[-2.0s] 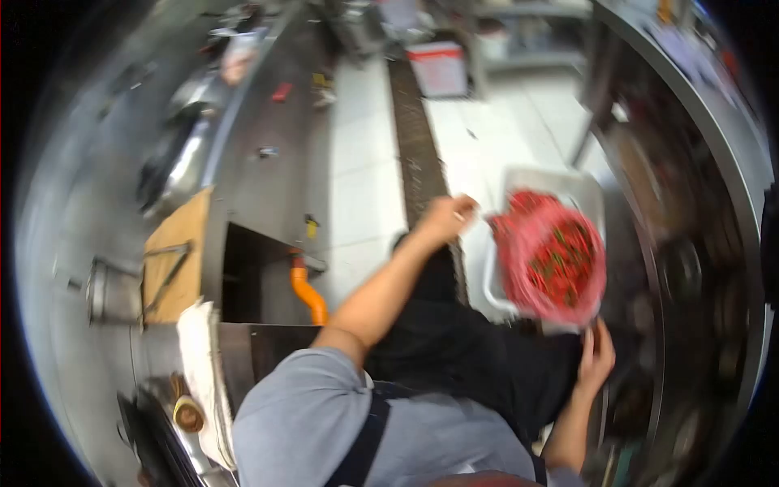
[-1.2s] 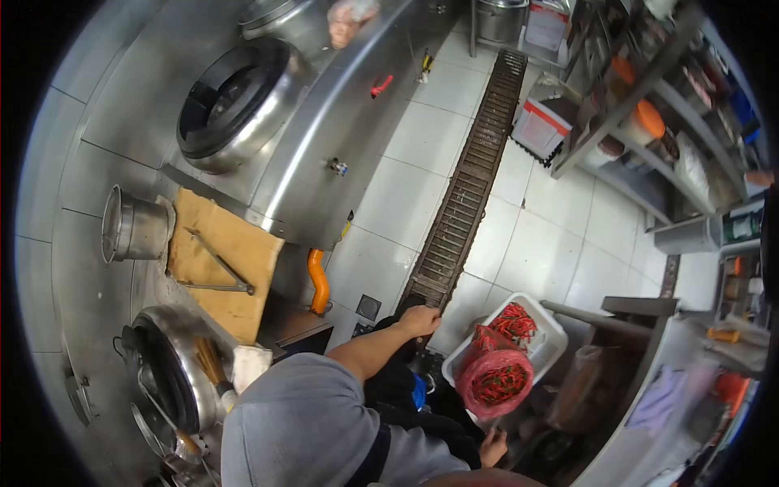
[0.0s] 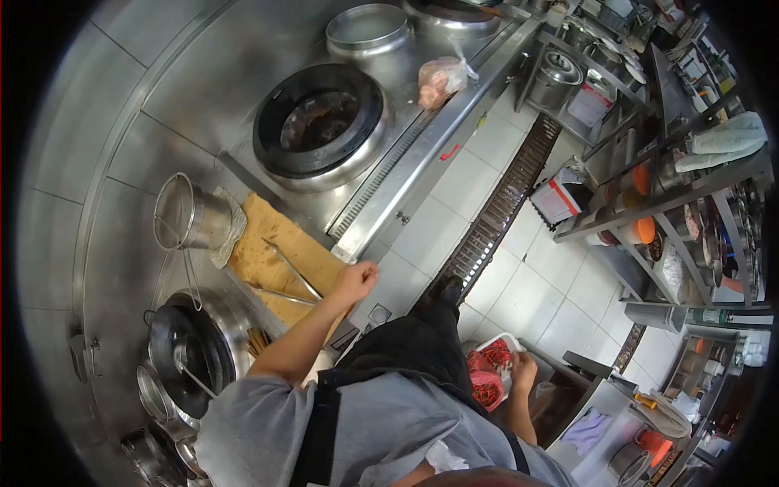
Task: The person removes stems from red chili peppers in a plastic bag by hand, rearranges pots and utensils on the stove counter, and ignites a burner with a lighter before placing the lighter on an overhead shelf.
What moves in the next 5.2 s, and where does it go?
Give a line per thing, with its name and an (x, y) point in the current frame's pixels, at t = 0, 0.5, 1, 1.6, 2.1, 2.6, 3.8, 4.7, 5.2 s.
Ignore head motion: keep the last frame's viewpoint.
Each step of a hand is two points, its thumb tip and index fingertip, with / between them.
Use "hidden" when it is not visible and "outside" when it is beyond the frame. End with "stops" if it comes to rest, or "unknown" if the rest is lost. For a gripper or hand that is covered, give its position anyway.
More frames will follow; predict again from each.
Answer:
round steel lid: (463, 2) (463, 2) (463, 2) (463, 2) (463, 2) outside outside stops
steel ring stand: hidden hidden hidden hidden hidden hidden (470, 22) (471, 18) (489, 2)
left hand: (375, 272)/(375, 268) (467, 159)/(467, 148) (357, 23)/(351, 22) (367, 34)/(366, 30) outside outside outside outside (441, 2)/outside
right hand: (514, 350)/(515, 353) (551, 339)/(553, 344) (545, 126)/(548, 129) (387, 22)/(389, 24) outside (517, 16)/(516, 15) (525, 33)/(527, 37) (477, 0)/(481, 2) outside

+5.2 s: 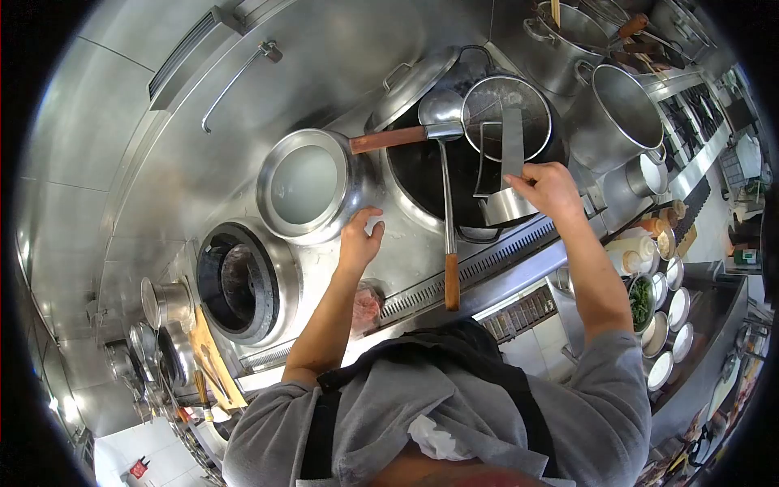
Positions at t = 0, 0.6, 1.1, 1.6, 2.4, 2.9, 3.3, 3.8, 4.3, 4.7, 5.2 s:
steel ring stand: (512, 203) (564, 228) (404, 236) (386, 261) (395, 271) stops
mesh strainer with wooden handle: (503, 119) (503, 119) (503, 119) (503, 119) (488, 114) (424, 123) (363, 274) (379, 288) (390, 279) stops
steel plate with wire rack frame: (511, 146) (511, 146) (511, 146) (511, 146) (503, 157) (559, 164) (481, 220) (338, 340) (278, 398) (256, 379) (249, 392)
left hand: (379, 220)/(378, 209) (428, 230)/(426, 204) (354, 238)/(350, 217) (361, 242)/(346, 223) (407, 193)/(398, 178) (348, 292)/(334, 280) (333, 391)/(324, 380) (361, 381)/(340, 360) (267, 430)/(263, 427) (264, 389)/(262, 384) (286, 392)/(282, 382)
right hand: (510, 175)/(528, 178) (567, 196)/(587, 201) (436, 195)/(433, 205) (473, 272)/(475, 268) (493, 164)/(504, 165) (556, 190)/(560, 178) (500, 259)/(498, 243) (337, 376)/(336, 361) (277, 371)/(277, 364) (365, 395)/(363, 388) (297, 398)/(295, 391)

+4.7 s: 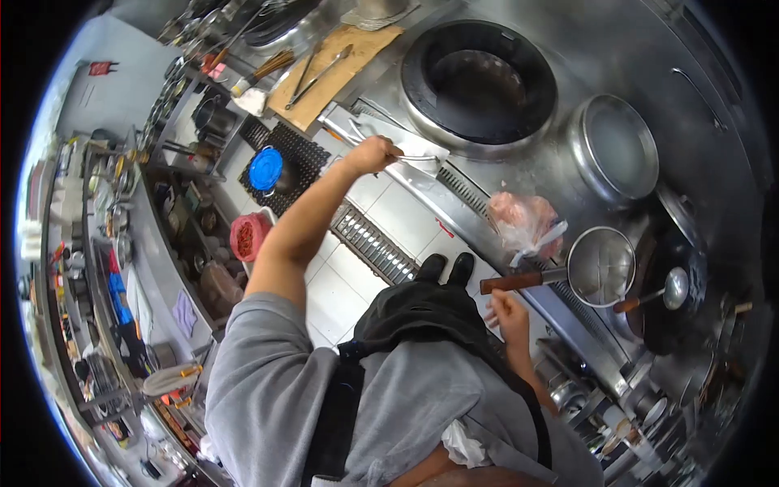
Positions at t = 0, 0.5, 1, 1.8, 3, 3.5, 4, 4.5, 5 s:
steel plate with wire rack frame: (399, 141) (340, 131) hidden hidden hidden hidden hidden (282, 84) hidden
red and yellow utility lighter: hidden hidden hidden (50, 237) (56, 252) (52, 254) (126, 129) (265, 48) (434, 137)
left hand: (394, 157)/(400, 153) (394, 185)/(405, 176) (246, 249)/(245, 241) (152, 193)/(153, 195) (56, 254)/(57, 253) (52, 254)/(52, 255) (160, 139)/(157, 137) (257, 115)/(265, 101) (316, 170)/(318, 169)
right hand: (493, 298)/(492, 290) (438, 218)/(438, 208) (311, 210)/(313, 209) (204, 138)/(204, 136) (233, 128)/(239, 125) (230, 132)/(234, 128) (158, 134)/(157, 120) (291, 72)/(309, 57) (431, 136)/(435, 145)

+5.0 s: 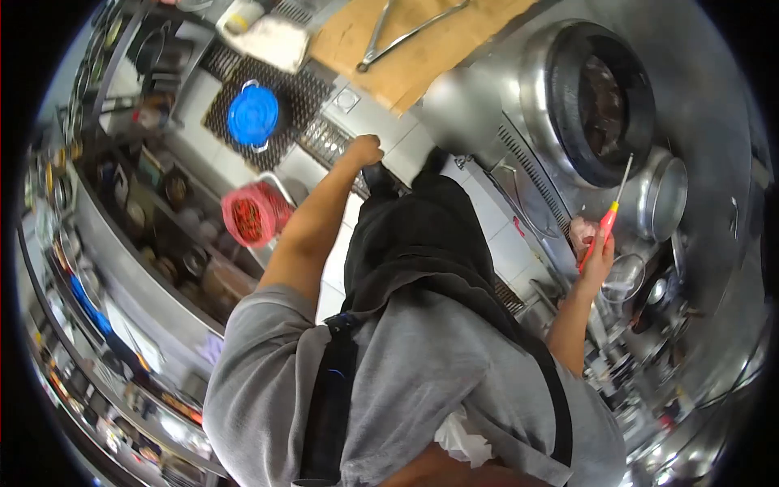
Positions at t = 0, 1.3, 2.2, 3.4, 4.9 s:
red and yellow utility lighter: (605, 228) (646, 214) (611, 136) (605, 124) (606, 133)
left hand: (379, 149)/(376, 144) (427, 127)/(422, 126) (457, 161)/(460, 159) stops
right hand: (605, 229)/(598, 228) (630, 200)/(635, 196) (610, 139)/(614, 139) (605, 130)/(609, 130) (604, 138)/(609, 138)

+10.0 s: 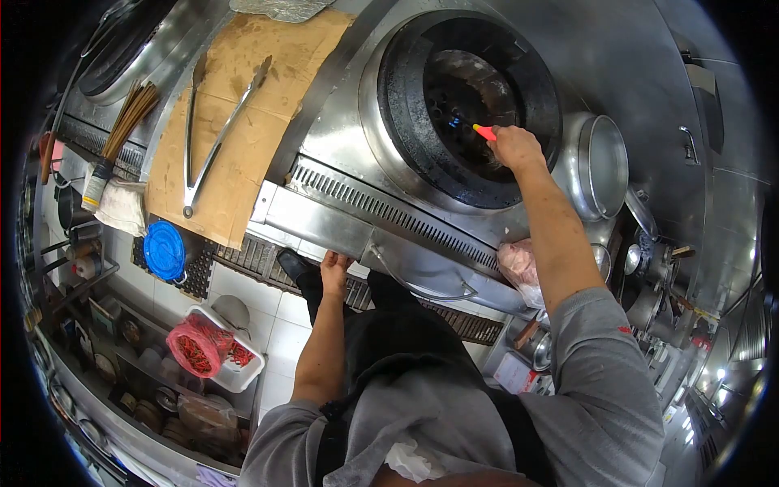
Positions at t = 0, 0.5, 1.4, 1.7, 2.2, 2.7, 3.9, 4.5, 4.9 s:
red and yellow utility lighter: (487, 133) (487, 132) (485, 135) (499, 132) (369, 207) (127, 359) hidden hidden hidden
left hand: (344, 246)/(344, 240) (344, 246)/(344, 240) (334, 250)/(331, 243) (316, 274)/(315, 270) (256, 333)/(252, 325) (122, 363)/(124, 354) unknown
right hand: (491, 139)/(495, 131) (492, 140)/(497, 131) (487, 140)/(495, 134) (504, 139)/(510, 130) (359, 241)/(377, 188) (136, 368)/(104, 346) (62, 266)/(63, 252) (71, 253)/(70, 243) (104, 217)/(106, 209)

